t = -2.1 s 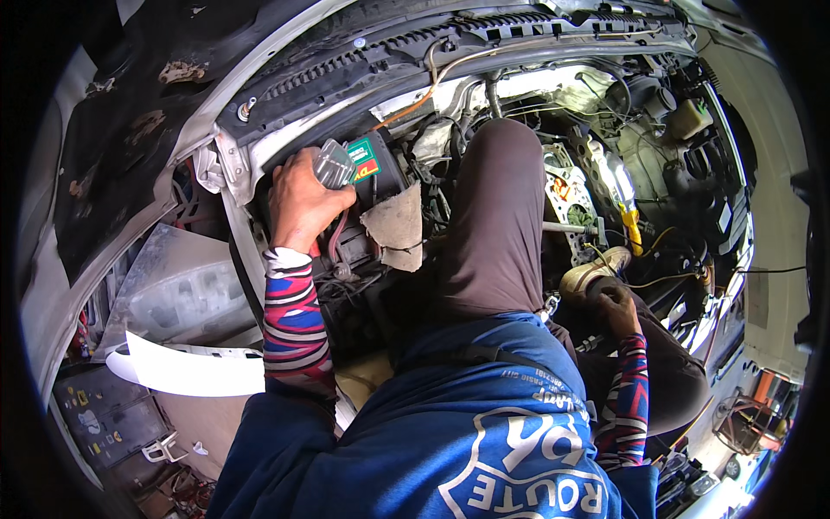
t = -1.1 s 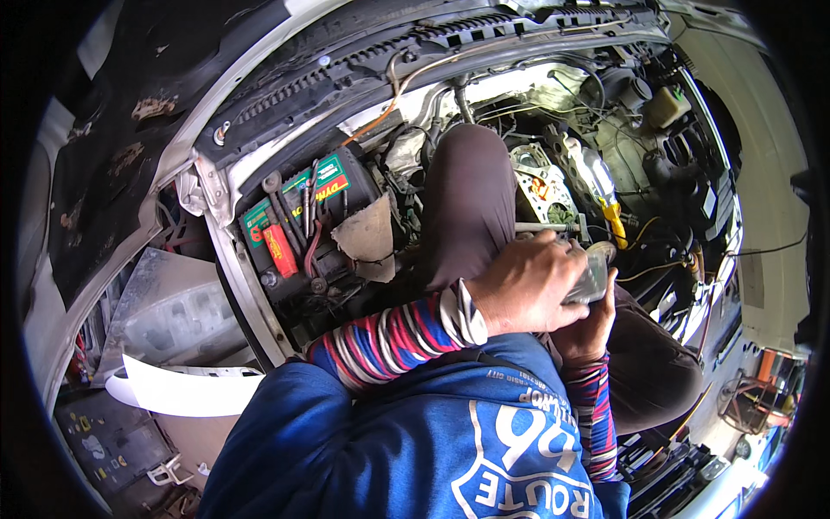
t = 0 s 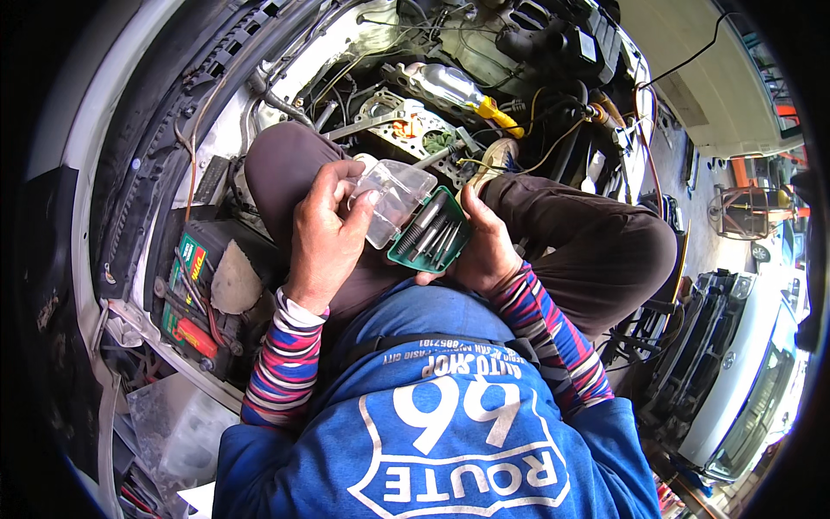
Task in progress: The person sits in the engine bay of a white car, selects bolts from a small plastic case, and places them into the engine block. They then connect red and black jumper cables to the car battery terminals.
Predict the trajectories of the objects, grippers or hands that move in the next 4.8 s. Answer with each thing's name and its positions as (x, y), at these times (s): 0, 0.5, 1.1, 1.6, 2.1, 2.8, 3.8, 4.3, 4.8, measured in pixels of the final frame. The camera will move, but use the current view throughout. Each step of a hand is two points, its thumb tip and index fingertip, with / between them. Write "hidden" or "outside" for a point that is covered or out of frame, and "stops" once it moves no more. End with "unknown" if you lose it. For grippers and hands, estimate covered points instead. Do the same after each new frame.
thin metal screw extractor bit: hidden hidden hidden hidden hidden (424, 251) (406, 230) (321, 209) (367, 216)
left hand: (371, 194)/(362, 173) (359, 198)/(354, 186) (375, 203)/(367, 185) (371, 202)/(362, 184) (360, 205)/(358, 180) (414, 270)/(432, 220) (403, 235)/(404, 227) (322, 218)/(337, 197) (375, 212)/(369, 191)
right hand: (475, 180)/(411, 199) (446, 220)/(407, 214) (444, 224)/(409, 220) (445, 222)/(407, 216) (442, 216)/(400, 213) (468, 179)/(393, 207) (472, 177)/(398, 211) (482, 174)/(397, 203) (492, 174)/(402, 206)

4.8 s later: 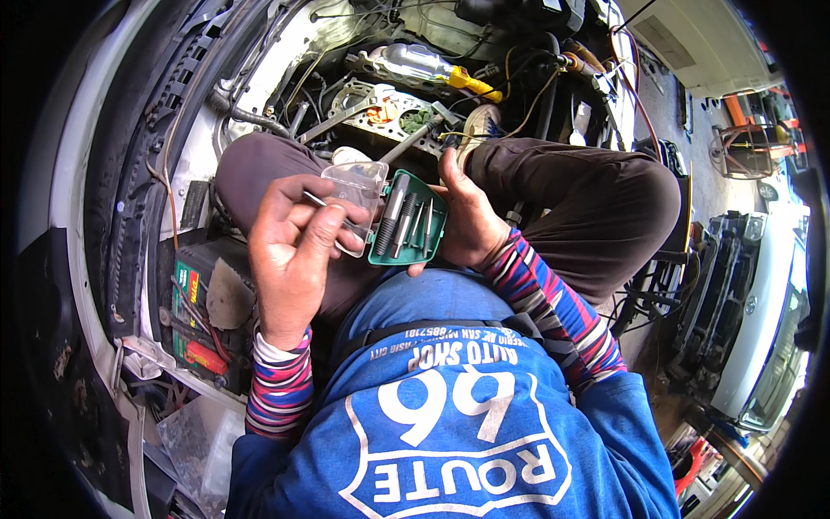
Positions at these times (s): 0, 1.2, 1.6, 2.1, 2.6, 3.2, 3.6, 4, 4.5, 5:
small green plastic case with clear lid: (388, 214) (398, 187) (438, 171) (422, 204) (432, 196) (442, 198) (456, 189) (453, 180) (422, 167) (425, 189)
thin metal screw extractor bit: (328, 210) hidden hidden hidden hidden (355, 185) (339, 161) (432, 181) (385, 103) hidden
left hand: (334, 205)/(327, 185) (409, 213)/(408, 202) (454, 203)/(456, 193) (444, 238)/(451, 214) (449, 211)/(458, 197) (326, 163)/(338, 168) (330, 141)/(342, 139) (430, 161)/(439, 168) (381, 107)/(390, 98) (384, 107)/(383, 107)
right hand: (458, 142)/(375, 192) (418, 178)/(396, 176) (462, 180)/(441, 169) (443, 201)/(424, 209) (459, 191)/(437, 187) (479, 186)/(437, 175) (496, 180)/(454, 161) (485, 142)/(438, 155) (425, 146)/(409, 150) (422, 176)/(415, 176)

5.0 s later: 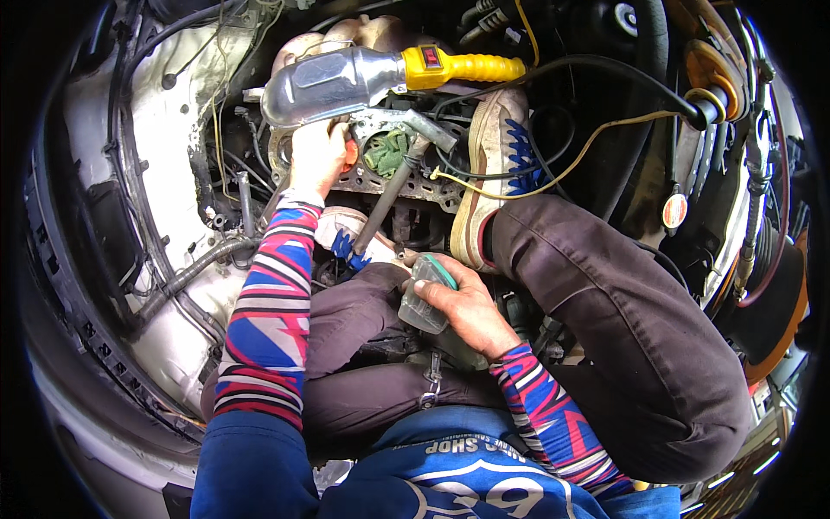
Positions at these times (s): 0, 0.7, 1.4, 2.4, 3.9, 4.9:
small green plastic case with clear lid: (427, 295) (428, 296) (430, 297) (428, 305) (499, 432) (497, 379)
left hand: (339, 127)/(340, 121) (348, 117)/(345, 109) (360, 119)/(354, 127) (356, 113)/(358, 110) (123, 338)/(163, 266) (57, 336)/(59, 287)
right hand: (417, 284)/(411, 262) (415, 288)/(409, 267) (424, 289)/(413, 267) (424, 295)/(412, 270) (492, 472)/(455, 348) (468, 382)/(471, 319)

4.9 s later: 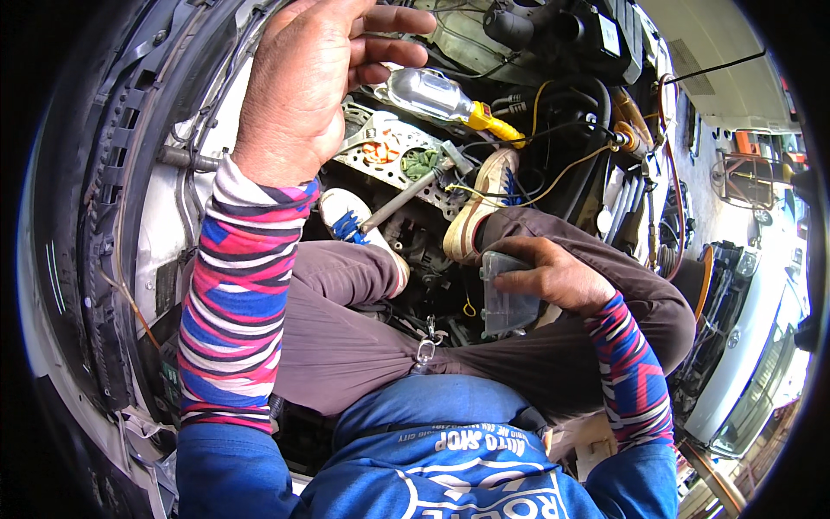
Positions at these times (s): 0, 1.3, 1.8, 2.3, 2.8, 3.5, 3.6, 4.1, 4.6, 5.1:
small green plastic case with clear lid: (510, 293) (503, 305) (497, 305) (500, 300) (504, 300) (504, 311) (503, 301) (501, 296) (501, 296) (494, 309)
left hand: outside (364, 4)/(391, 3) (363, 8)/(386, 10) (363, 9)/(388, 11) (365, 5)/(393, 8) (424, 261)/(413, 242) (434, 273)/(420, 252) (423, 227)/(413, 211) (426, 224)/(412, 205) (423, 243)/(403, 224)
right hand: (497, 282)/(488, 254) (493, 308)/(482, 277) (485, 302)/(472, 268) (488, 297)/(476, 268) (492, 297)/(482, 268) (493, 302)/(488, 283) (494, 297)/(489, 277) (494, 293)/(488, 275) (495, 291)/(487, 276) (487, 304)/(477, 271)

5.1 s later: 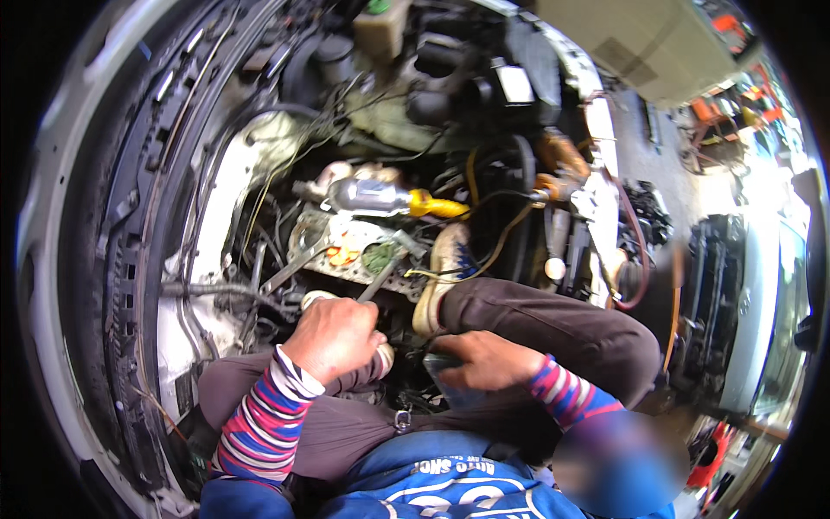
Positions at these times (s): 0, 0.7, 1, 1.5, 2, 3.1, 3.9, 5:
small green plastic case with clear lid: (454, 379) (439, 355) (446, 349) (452, 350) (458, 366) (454, 343) (443, 341) (463, 337)
left hand: (379, 338)/(360, 326) (380, 327)/(377, 313) (381, 316)/(374, 306) (394, 326)/(381, 312) (404, 320)/(389, 309) (452, 375)/(447, 324) (433, 302)/(425, 306) (411, 388)/(407, 380)
right hand: (444, 378)/(435, 349) (441, 338)/(437, 317) (450, 336)/(451, 317) (464, 338)/(463, 322) (469, 349)/(461, 336) (474, 319)/(460, 311) (478, 316)/(452, 310) (486, 321)/(474, 321)

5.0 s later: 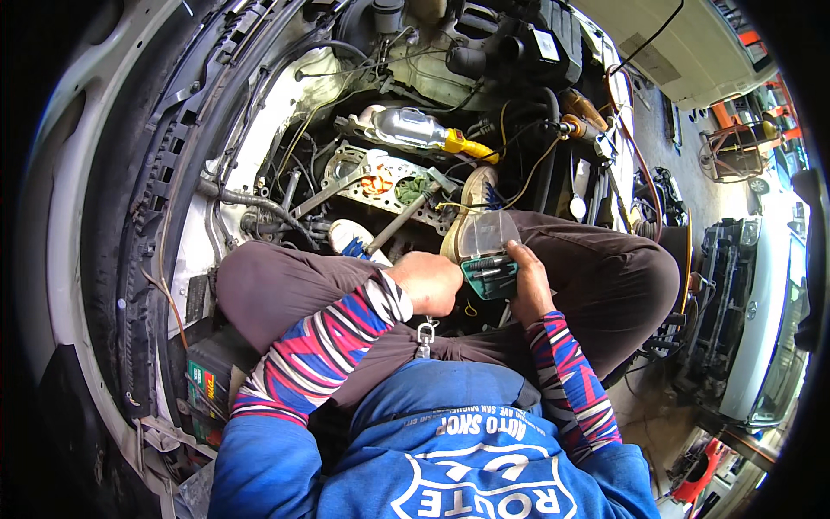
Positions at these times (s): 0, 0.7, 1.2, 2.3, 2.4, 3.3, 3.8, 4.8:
small green plastic case with clear lid: (490, 258) (497, 241) (466, 265) (454, 257) (454, 255) (448, 260) stops
thin metal screw extractor bit: hidden (478, 279) (459, 278) hidden hidden hidden hidden hidden
left hand: (437, 299)/(433, 294) (457, 287)/(461, 283) (447, 286)/(444, 280) (466, 305)/(459, 303) (464, 306)/(458, 303) (437, 285)/(435, 285) (467, 302)/(464, 295) (443, 308)/(437, 305)
right hand: (513, 243)/(502, 244) (499, 261)/(501, 233) (488, 245)/(473, 249) (481, 240)/(463, 239) (481, 239)/(462, 239) (473, 244)/(453, 245) stops

